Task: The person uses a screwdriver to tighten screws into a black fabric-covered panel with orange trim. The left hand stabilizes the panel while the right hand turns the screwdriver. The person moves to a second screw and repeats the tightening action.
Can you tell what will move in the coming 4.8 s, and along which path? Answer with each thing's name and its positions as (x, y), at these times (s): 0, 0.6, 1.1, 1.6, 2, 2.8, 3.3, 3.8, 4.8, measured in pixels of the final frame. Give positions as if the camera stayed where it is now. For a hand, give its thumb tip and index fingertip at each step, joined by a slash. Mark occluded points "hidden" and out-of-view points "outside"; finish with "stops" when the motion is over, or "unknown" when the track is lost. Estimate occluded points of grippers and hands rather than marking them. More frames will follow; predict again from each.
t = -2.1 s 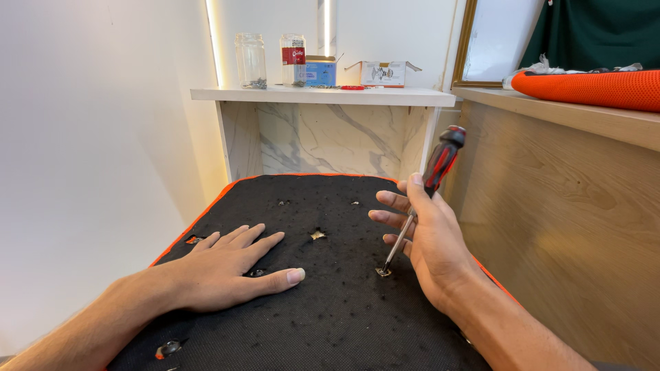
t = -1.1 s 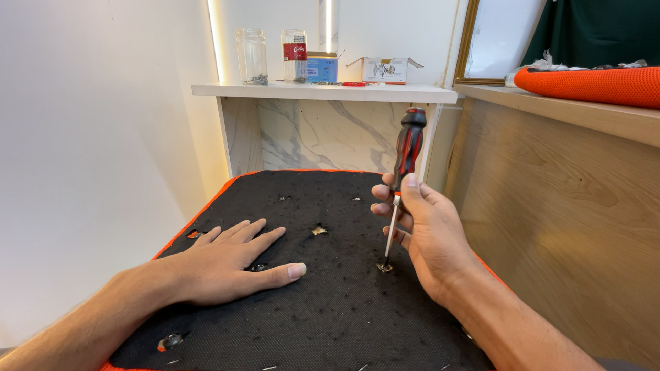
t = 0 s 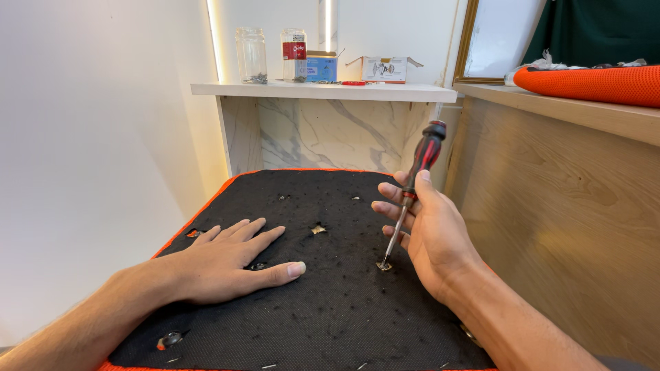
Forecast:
red and black screwdriver: (412, 185) (399, 178) (398, 178) (434, 189) (411, 179) (410, 180) (428, 183) (425, 186) (404, 181)
right hand: (424, 169)/(397, 180) (396, 170)/(385, 181) (395, 176)/(386, 184) (410, 177)/(405, 183) (400, 173)/(395, 182) (392, 175)/(394, 179) (413, 172)/(402, 182) stops

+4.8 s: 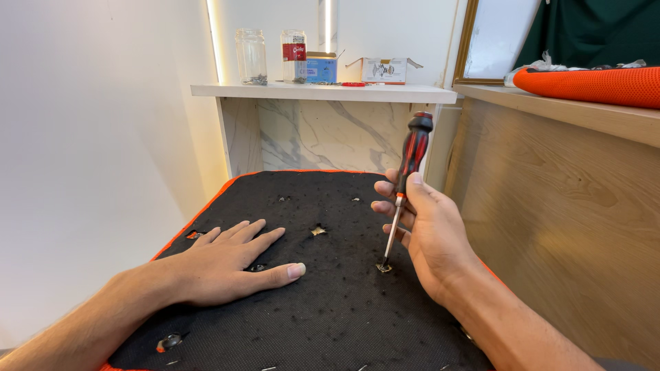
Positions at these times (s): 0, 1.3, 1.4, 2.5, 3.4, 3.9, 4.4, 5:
red and black screwdriver: (404, 182) (413, 186) (403, 180) (426, 188) (388, 179) (422, 211) (422, 211) (384, 195)
right hand: (414, 172)/(387, 178) (422, 175)/(398, 178) (402, 173)/(391, 180) (418, 169)/(399, 180) (402, 182)/(376, 194) (343, 253)/(376, 230) (342, 253)/(368, 234) (386, 218)/(401, 210)

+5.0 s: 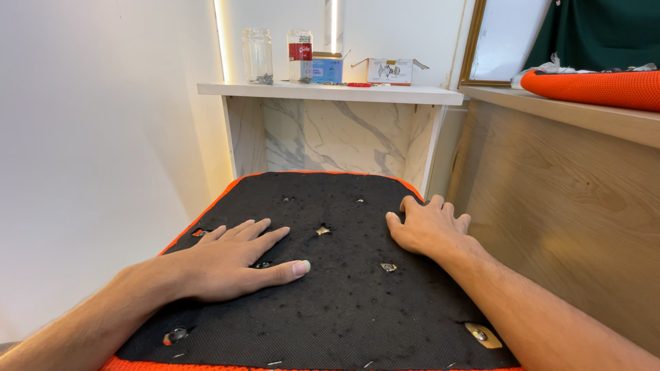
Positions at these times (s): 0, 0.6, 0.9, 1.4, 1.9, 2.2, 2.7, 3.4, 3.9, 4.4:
red and black screwdriver: (388, 195) (355, 180) (318, 159) (299, 192) (275, 179) (283, 183) (279, 179) (283, 175) (295, 186) (273, 180)
small black screw: hidden (303, 197) (296, 209) (283, 233) (267, 263) (271, 264) (270, 264) stops
left hand: (295, 270)/(279, 232) (299, 264)/(279, 227) (289, 238)/(273, 214) (282, 249)/(272, 258) (276, 245)/(276, 245) (255, 272)/(264, 261) (254, 273)/(264, 263) (269, 270)/(257, 273) (268, 272)/(258, 272) (267, 273)/(253, 274)
right hand: (390, 218)/(404, 210) (379, 172)/(389, 162) (354, 122)/(355, 120) (326, 149)/(314, 145) (263, 207)/(269, 203) (263, 220)/(269, 222) (266, 210)/(266, 228) (267, 218)/(266, 217) (273, 225)/(269, 226) (262, 225)/(266, 225)

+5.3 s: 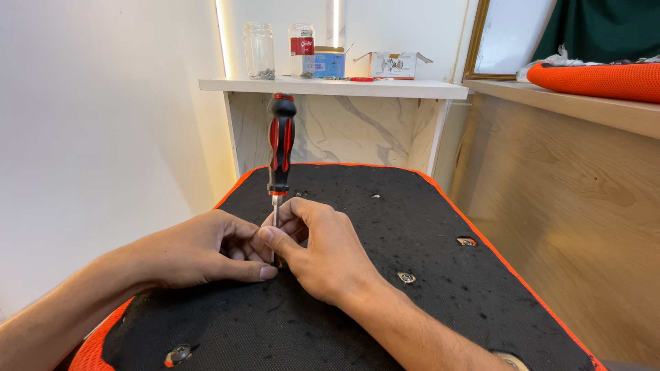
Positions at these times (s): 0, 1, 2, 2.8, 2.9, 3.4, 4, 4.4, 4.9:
red and black screwdriver: (278, 182) (269, 189) (287, 196) (290, 198) (287, 198) (306, 205) (305, 203) (294, 192) (299, 188)
small black screw: (274, 262) (275, 265) (279, 275) (279, 275) (279, 275) (279, 275) (278, 272) (278, 270) hidden
left hand: (274, 275)/(257, 277) (272, 276)/(270, 270) (281, 285)/(269, 288) (276, 287)/(271, 287) (278, 286)/(267, 287) (282, 286)/(268, 288) (281, 286)/(271, 286) (280, 283)/(273, 282) (280, 277)/(277, 278)
right hand: (265, 231)/(269, 234) (262, 232)/(268, 234) (278, 231)/(271, 232) (274, 233)/(275, 242) (280, 223)/(267, 229) (281, 229)/(277, 239) (287, 225)/(277, 236) stops

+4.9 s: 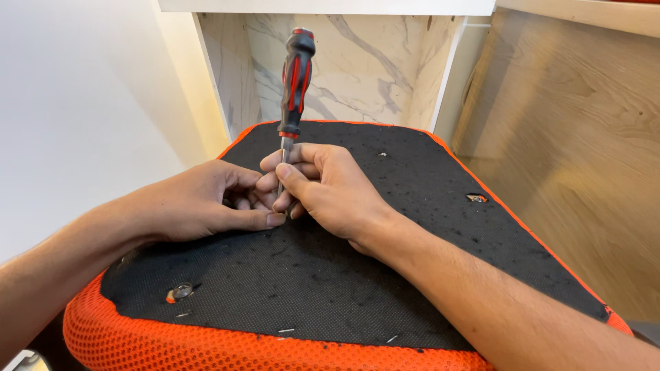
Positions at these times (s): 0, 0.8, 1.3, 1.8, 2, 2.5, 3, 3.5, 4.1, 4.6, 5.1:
red and black screwdriver: (290, 125) (300, 132) (281, 132) (281, 137) (281, 139) (266, 137) (272, 116) (275, 104) (297, 88) (304, 92) (290, 93)
left hand: (275, 221)/(272, 222) (279, 223)/(272, 224) (266, 228)/(266, 223) (277, 154)/(275, 127) (287, 156)/(294, 146) (275, 167)/(282, 166) (289, 216)/(282, 211) (292, 205)/(274, 210) (295, 203)/(289, 201) (298, 206)/(287, 201) (305, 205)/(302, 195)
right hand: (279, 165)/(265, 168) (273, 179)/(274, 188) (266, 187)/(274, 193) (262, 183)/(268, 204) (261, 186)/(276, 182) (275, 105)/(253, 120) (264, 96)/(250, 90) (277, 70)/(251, 85) (291, 74)/(288, 79) (303, 69)/(279, 79) (306, 63)/(263, 78)

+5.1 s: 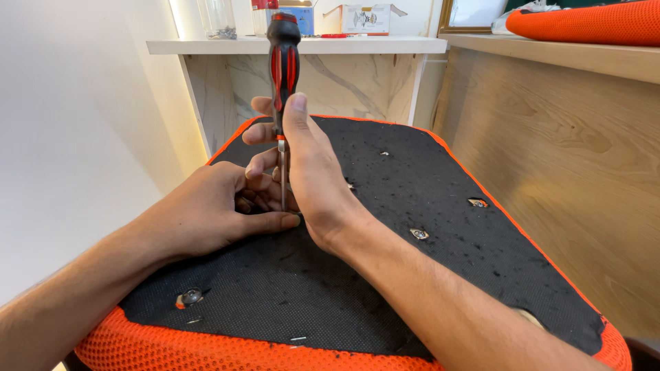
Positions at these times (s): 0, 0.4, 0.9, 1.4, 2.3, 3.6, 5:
red and black screwdriver: (283, 120) (289, 116) (288, 120) (283, 121) (276, 122) (281, 124) (297, 129)
left hand: (299, 223)/(295, 214) (291, 221)/(285, 209) (297, 220)/(292, 217) (284, 231)/(285, 223) (276, 227)/(282, 213) (260, 193)/(219, 170) (261, 191)/(216, 169)
right hand: (298, 93)/(256, 106) (285, 104)/(266, 103) (303, 94)/(264, 108) (281, 107)/(261, 116) (269, 108)/(251, 116) (269, 112)/(258, 129) (304, 104)/(270, 123)

